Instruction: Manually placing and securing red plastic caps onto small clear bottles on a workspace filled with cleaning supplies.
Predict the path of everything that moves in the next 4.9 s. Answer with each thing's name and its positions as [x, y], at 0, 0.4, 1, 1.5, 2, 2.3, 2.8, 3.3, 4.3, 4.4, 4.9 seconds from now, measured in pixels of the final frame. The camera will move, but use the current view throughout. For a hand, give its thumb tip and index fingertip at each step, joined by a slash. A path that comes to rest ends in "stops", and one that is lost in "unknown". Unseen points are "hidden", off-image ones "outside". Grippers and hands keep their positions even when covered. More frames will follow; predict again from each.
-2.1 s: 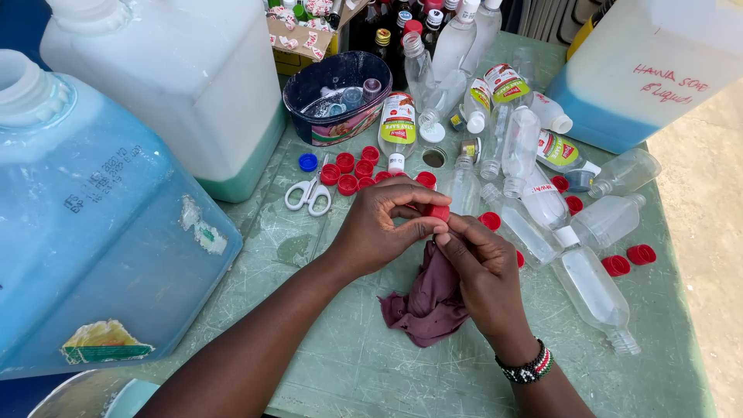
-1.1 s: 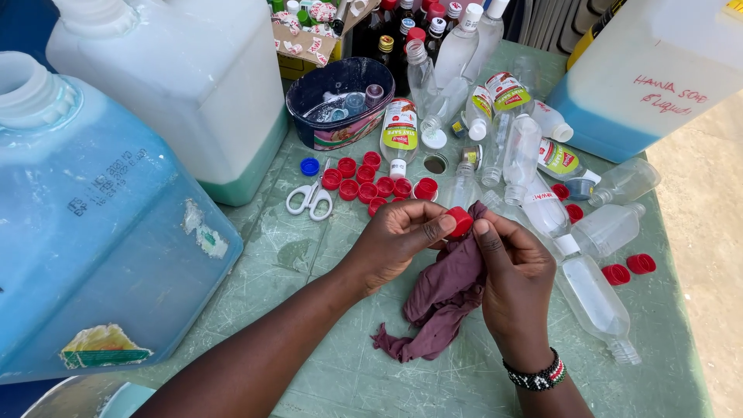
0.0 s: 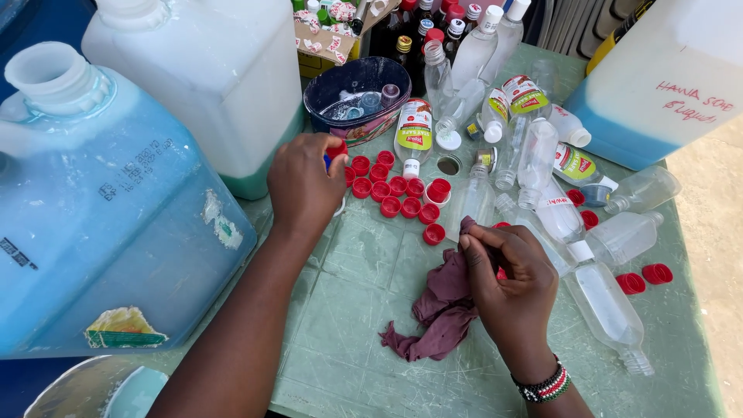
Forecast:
purple cloth rag: [442, 304] [439, 314] [451, 304] [439, 293] [446, 287] [443, 282] [446, 281] [440, 285] [444, 284] [437, 284] [450, 284]
red bottle cap: [336, 149] [316, 165] stops
red bottle cap: [657, 274] [657, 274] [657, 274] [653, 274] [595, 197] [474, 218] [479, 217] hidden hidden [467, 223] [488, 219]
left hand: [342, 158]/[337, 144] [311, 178]/[316, 155] [463, 239]/[466, 253] [450, 216]/[457, 228] [458, 237]/[462, 221] [460, 219]/[468, 197] [475, 236]/[472, 198] [457, 215]/[466, 212] [455, 209]/[474, 204] [450, 207]/[464, 207] [468, 218]/[477, 207]
right hand: [467, 240]/[467, 229] [443, 255]/[445, 250] [566, 211]/[576, 205] [655, 272]/[667, 275] [593, 205]/[592, 205] [471, 241]/[462, 228] [480, 233]/[472, 223] [472, 244]/[462, 241] [471, 235]/[460, 225] [469, 240]/[454, 235] [484, 233]/[469, 235]

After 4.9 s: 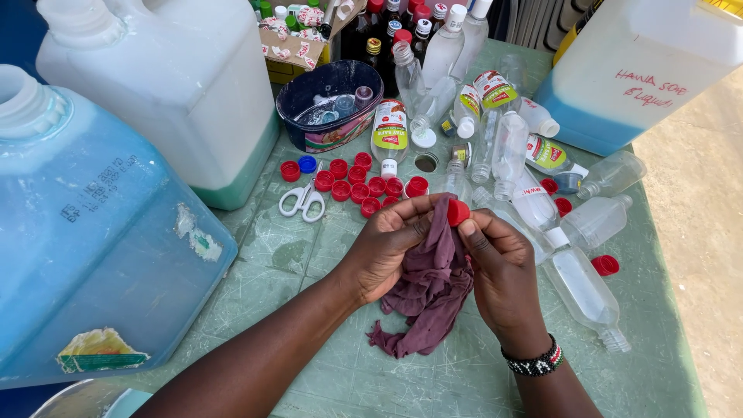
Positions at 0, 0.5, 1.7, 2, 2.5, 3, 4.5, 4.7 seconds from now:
purple cloth rag: [430, 279] [422, 282] [417, 284] [421, 289] [422, 291] [424, 292] [418, 304] [418, 304]
red bottle cap: [457, 212] hidden hidden hidden hidden [454, 228] [456, 217] [446, 222]
left hand: [441, 213]/[451, 201] [440, 216]/[442, 212] [438, 220]/[451, 221] [445, 231]/[450, 227] [442, 229]/[440, 232] [448, 231]/[454, 220] [438, 238]/[439, 224] [440, 235]/[432, 225]
right hand: [458, 226]/[444, 229] [450, 227]/[457, 211] [444, 234]/[444, 207] [444, 236]/[447, 209] [437, 238]/[443, 216] [448, 233]/[457, 206] [467, 225]/[473, 206] [456, 227]/[455, 208]

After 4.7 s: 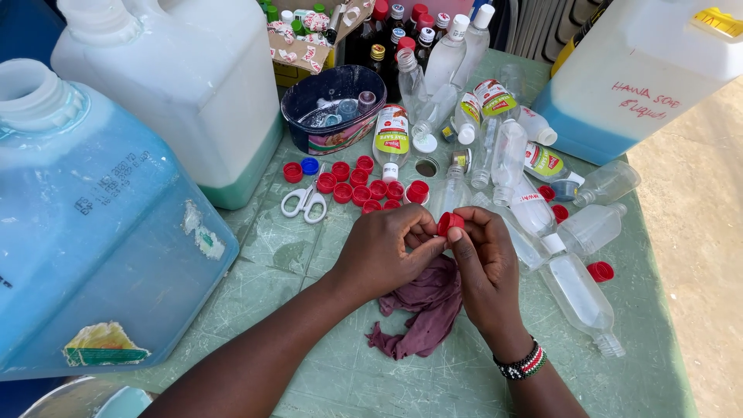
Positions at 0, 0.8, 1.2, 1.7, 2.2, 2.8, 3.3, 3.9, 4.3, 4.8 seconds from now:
purple cloth rag: [423, 304] [423, 304] [415, 307] [427, 302] [400, 284] [409, 307] [396, 328] [398, 315] [406, 307] [404, 314]
red bottle cap: [450, 224] [345, 215] [349, 207] stops
red bottle cap: [600, 272] [600, 272] [600, 272] [600, 272] [600, 272] [614, 255] [622, 246] [437, 244] [465, 224] [457, 228]
left hand: [442, 238]/[435, 228] [336, 225]/[336, 220] [338, 219]/[342, 206] [442, 264]/[442, 254] [416, 233]/[416, 239] [435, 252]/[436, 237] [434, 314]/[418, 288] [439, 216]/[436, 223] [436, 237]/[450, 213] [455, 234]/[465, 211]
right hand: [458, 230]/[457, 212] [426, 267]/[418, 236] [433, 266]/[428, 248] [450, 240]/[446, 231] [516, 213]/[522, 204] [597, 265]/[590, 262] [615, 253]/[611, 244] [439, 253]/[444, 230] [464, 228]/[468, 215] [463, 234]/[468, 219]

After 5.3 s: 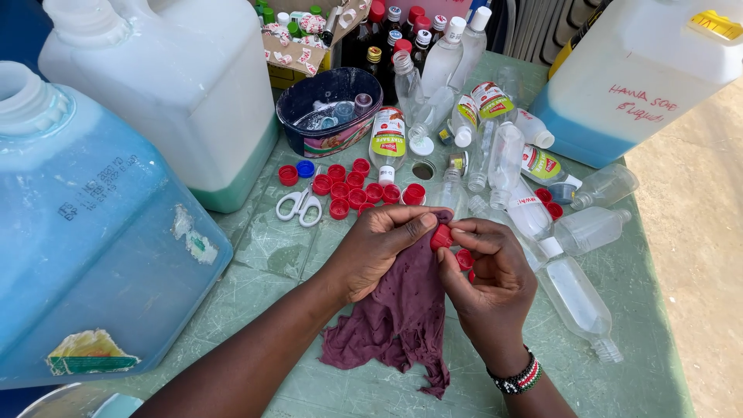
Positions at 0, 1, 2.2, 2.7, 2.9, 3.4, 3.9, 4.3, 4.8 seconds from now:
purple cloth rag: [398, 311] [391, 323] [408, 312] [422, 308] [415, 311] [413, 305] [394, 296] [383, 296] [392, 295]
red bottle cap: [442, 237] [413, 197] [424, 224] [433, 227] [422, 231] [407, 225] [347, 168] [306, 151] [306, 182]
left hand: [432, 220]/[449, 212] [419, 209]/[418, 190] [431, 233]/[432, 216] [443, 261]/[445, 177] [421, 216]/[424, 227] [415, 246]/[410, 217] [364, 179]/[344, 165] [320, 162]/[300, 140] [299, 195]/[306, 169]
right hand: [443, 250]/[455, 237] [454, 280]/[459, 297] [441, 242]/[423, 226] [456, 240]/[439, 222] [451, 240]/[432, 224] [430, 244]/[416, 227] [360, 283]/[356, 250] [366, 307]/[323, 279] [365, 309]/[328, 296]

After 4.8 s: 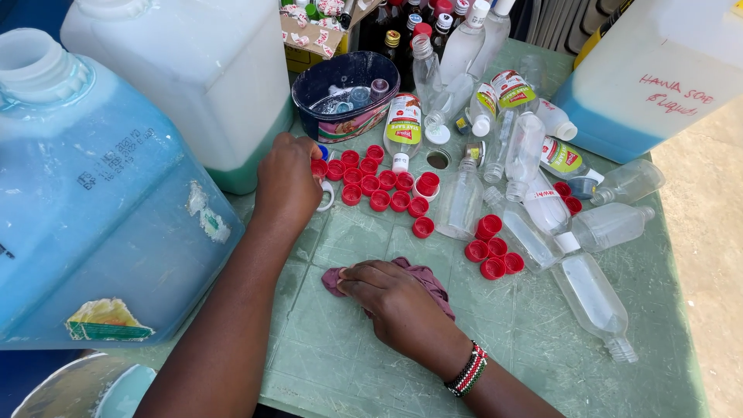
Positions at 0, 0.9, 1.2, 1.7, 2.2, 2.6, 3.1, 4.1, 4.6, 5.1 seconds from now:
purple cloth rag: [401, 286] [419, 287] [416, 284] [418, 290] [420, 291] [419, 293] [423, 315] [423, 315] [423, 273] [399, 275]
red bottle cap: [571, 206] [571, 206] [571, 206] [571, 206] [571, 207] [575, 213] [596, 188] [419, 196] [438, 221] [426, 205]
left hand: [311, 181]/[318, 155] [429, 233]/[434, 218] [413, 252]/[447, 227] [427, 240]/[454, 243] [451, 245]/[464, 235] [450, 244]/[464, 233] [463, 277]/[473, 266] [412, 178]/[436, 185] [443, 207]/[451, 211] [430, 197]/[437, 186]
right hand: [373, 298]/[336, 283] [465, 220]/[455, 205] [609, 211]/[602, 193] [596, 219]/[588, 211] [596, 224]/[586, 191] [584, 222]/[586, 198] [611, 206]/[618, 177] [430, 278]/[441, 265] [482, 215]/[478, 219] [422, 247]/[428, 208]

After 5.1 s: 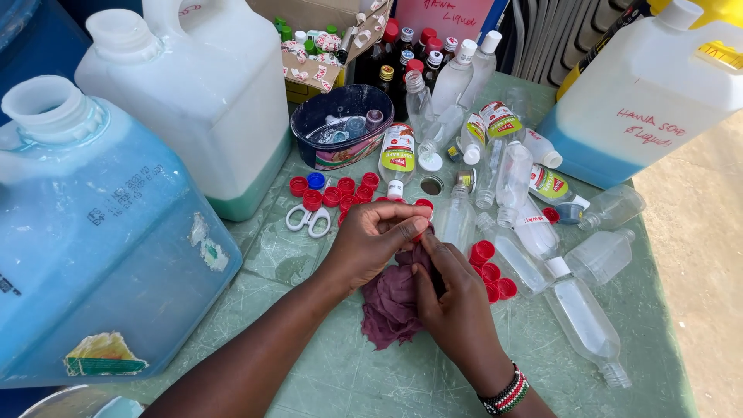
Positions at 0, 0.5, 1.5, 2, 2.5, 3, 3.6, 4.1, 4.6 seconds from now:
purple cloth rag: [395, 300] [415, 299] [404, 305] [403, 310] [403, 317] [403, 311] [426, 348] [435, 347] [418, 352]
red bottle cap: [420, 231] [425, 220] [444, 232] [441, 233] [319, 176] [316, 177] stops
red bottle cap: [550, 215] [550, 215] [550, 215] [550, 215] [550, 215] [550, 215] [550, 215] [560, 219] [570, 223]
left hand: [423, 222]/[430, 211] [421, 216]/[432, 200] [437, 233]/[439, 238] [432, 229]/[443, 229] [315, 179]/[315, 183] [360, 178]/[358, 174] [460, 340]/[452, 342] [410, 401]/[441, 376] [451, 350]/[455, 336]
right hand: [416, 271]/[422, 233] [458, 254]/[448, 224] [445, 253]/[448, 242] [438, 257]/[451, 251] [418, 264]/[425, 260] [420, 263]/[431, 251] [550, 224]/[552, 206] [545, 220]/[550, 212] [575, 226]/[584, 211]

